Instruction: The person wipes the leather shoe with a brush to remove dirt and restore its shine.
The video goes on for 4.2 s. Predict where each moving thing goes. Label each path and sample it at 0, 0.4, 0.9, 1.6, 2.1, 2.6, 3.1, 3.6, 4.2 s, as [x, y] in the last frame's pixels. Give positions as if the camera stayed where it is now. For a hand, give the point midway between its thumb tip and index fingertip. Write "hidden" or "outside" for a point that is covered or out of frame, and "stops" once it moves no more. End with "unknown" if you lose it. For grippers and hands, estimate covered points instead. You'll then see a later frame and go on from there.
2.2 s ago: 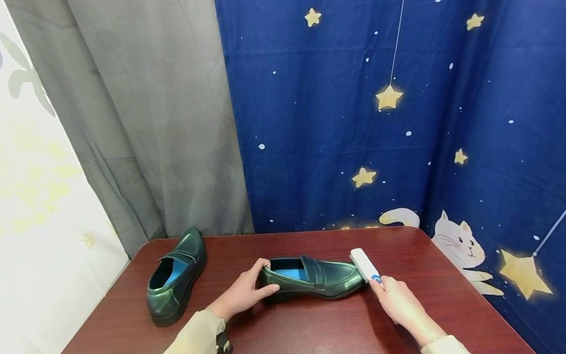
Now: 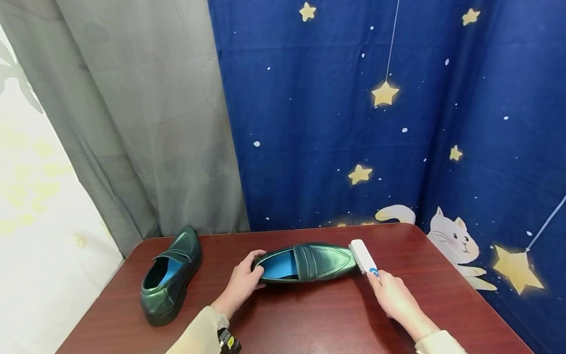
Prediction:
white shoe brush: [363, 258] [367, 259] [368, 264] [364, 262] [358, 259] [345, 258] [327, 256] [312, 258] [298, 261]
left hand: [260, 262] [262, 271] [265, 278] [260, 276] [257, 277] [256, 281] stops
right hand: [367, 281] [371, 284] [370, 289] [367, 286] [362, 285] [349, 282] [332, 279] [318, 281] [304, 283]

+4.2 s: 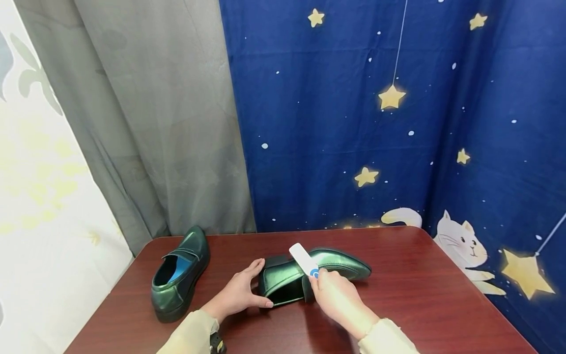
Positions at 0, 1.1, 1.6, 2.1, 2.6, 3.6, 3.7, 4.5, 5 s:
white shoe brush: [304, 261] [277, 270] [274, 271] [284, 267] [297, 262] [315, 253] [319, 253] [350, 252] [366, 256]
right hand: [311, 283] [282, 295] [283, 294] [293, 289] [305, 285] [322, 273] [326, 272] [357, 273] [373, 279]

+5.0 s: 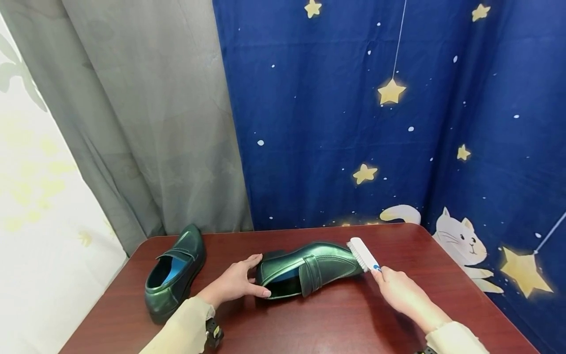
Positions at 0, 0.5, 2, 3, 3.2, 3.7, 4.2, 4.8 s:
white shoe brush: [364, 255] [370, 258] [335, 247] [315, 248] [311, 248] [306, 251] [299, 252] [288, 258]
right hand: [372, 278] [377, 281] [341, 263] [320, 264] [317, 266] [313, 269] [307, 271] [296, 277]

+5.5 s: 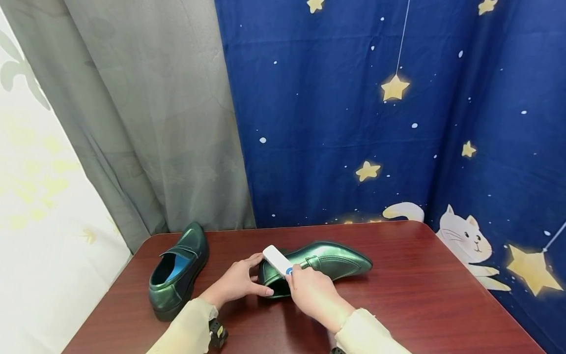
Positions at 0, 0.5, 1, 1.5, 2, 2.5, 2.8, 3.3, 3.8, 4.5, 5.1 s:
white shoe brush: [279, 262] [275, 262] [280, 260] [284, 258] [294, 255] [300, 252] [301, 251] [309, 249] [317, 247] [348, 249] [363, 254]
right hand: [287, 281] [283, 283] [289, 279] [293, 278] [302, 272] [308, 270] [310, 269] [317, 267] [326, 264] [357, 271] [372, 277]

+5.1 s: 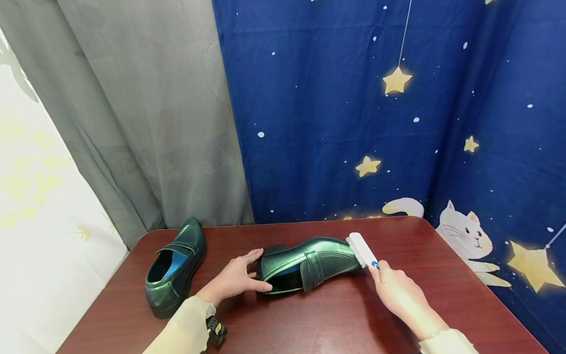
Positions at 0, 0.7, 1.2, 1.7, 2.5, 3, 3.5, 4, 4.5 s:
white shoe brush: [363, 251] [373, 255] [372, 254] [366, 251] [343, 246] [326, 246] [318, 246] [310, 247] [304, 248]
right hand: [372, 274] [382, 280] [380, 278] [373, 275] [351, 266] [334, 263] [326, 265] [318, 266] [312, 267]

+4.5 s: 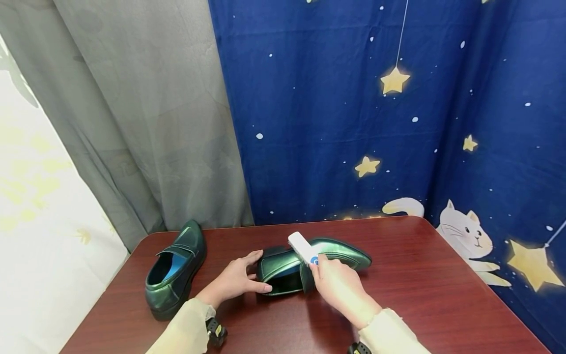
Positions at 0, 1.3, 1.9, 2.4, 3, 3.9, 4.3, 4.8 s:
white shoe brush: [303, 249] [283, 257] [274, 262] [274, 262] [274, 262] [289, 257] [293, 255] [298, 254]
right hand: [312, 268] [291, 276] [284, 282] [283, 283] [283, 282] [298, 277] [302, 275] [306, 273]

